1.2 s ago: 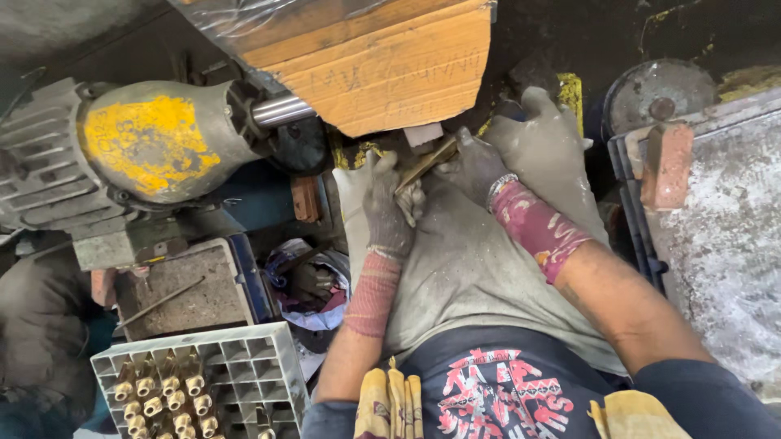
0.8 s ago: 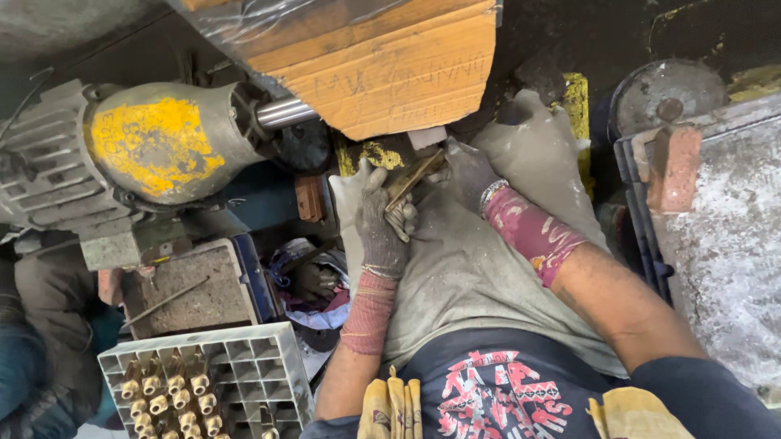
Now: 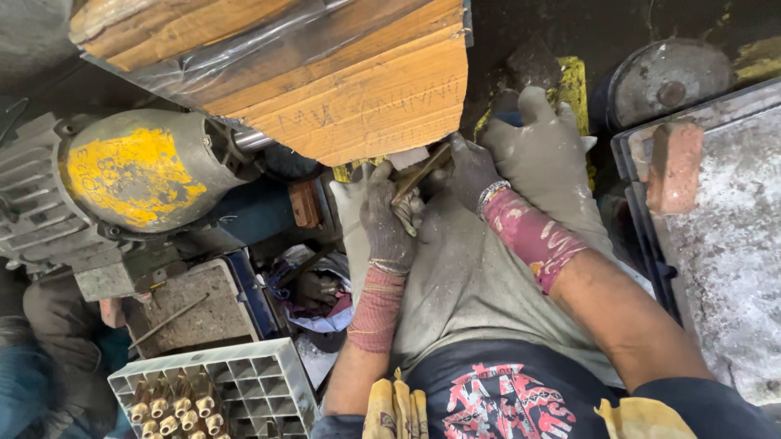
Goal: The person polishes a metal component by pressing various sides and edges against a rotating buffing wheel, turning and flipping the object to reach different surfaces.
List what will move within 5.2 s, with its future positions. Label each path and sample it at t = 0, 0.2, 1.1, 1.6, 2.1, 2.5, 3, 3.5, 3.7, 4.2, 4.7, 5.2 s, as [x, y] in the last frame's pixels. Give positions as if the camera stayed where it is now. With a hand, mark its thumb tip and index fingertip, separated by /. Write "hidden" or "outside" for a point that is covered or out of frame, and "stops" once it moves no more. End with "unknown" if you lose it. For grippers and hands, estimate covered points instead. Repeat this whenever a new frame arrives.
long flat brass component with threaded end: [421, 172] [424, 157] [442, 264] [445, 297] [448, 293] [467, 225] [467, 164] [454, 160] [452, 159] [453, 154] [464, 165] [447, 156]
left hand: [381, 181]/[391, 163] [380, 157]/[391, 161] [370, 284]/[326, 265] [362, 223]/[386, 203] [389, 224]/[404, 202] [392, 178]/[424, 168] [420, 128]/[451, 141] [421, 135]/[438, 138] [420, 137]/[433, 138] [415, 127]/[433, 130] [419, 131]/[442, 135] [416, 140]/[432, 136]
right hand: [455, 136]/[438, 148] [445, 137]/[442, 146] [461, 328]/[438, 297] [474, 366]/[444, 334] [483, 339]/[461, 308] [482, 275]/[477, 233] [472, 204]/[470, 184] [452, 193]/[446, 168] [448, 190]/[445, 167] [458, 190]/[457, 184] [474, 211]/[460, 202] [450, 169]/[446, 165]

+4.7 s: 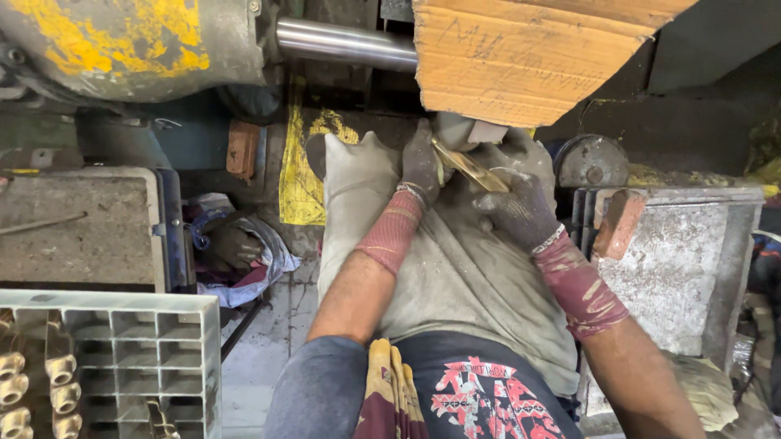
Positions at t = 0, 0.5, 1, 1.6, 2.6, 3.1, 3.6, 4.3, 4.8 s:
long flat brass component with threaded end: [470, 168] [445, 154] [472, 168] [465, 166] [441, 147] [490, 267] [500, 275] [504, 280] [503, 282]
left hand: [423, 119]/[442, 133] [406, 127]/[421, 130] [419, 115]/[446, 133] [418, 125]/[436, 134] [399, 110]/[412, 120] [478, 162]/[520, 162] [505, 168]/[538, 163] [512, 179]/[541, 168] [513, 182]/[539, 168]
right hand: [481, 213]/[476, 201] [470, 166]/[456, 161] [486, 201]/[502, 135] [478, 198]/[469, 186] [481, 164]/[460, 173] [495, 344]/[481, 270] [505, 353]/[488, 279] [508, 359]/[482, 287] [508, 361]/[480, 290]

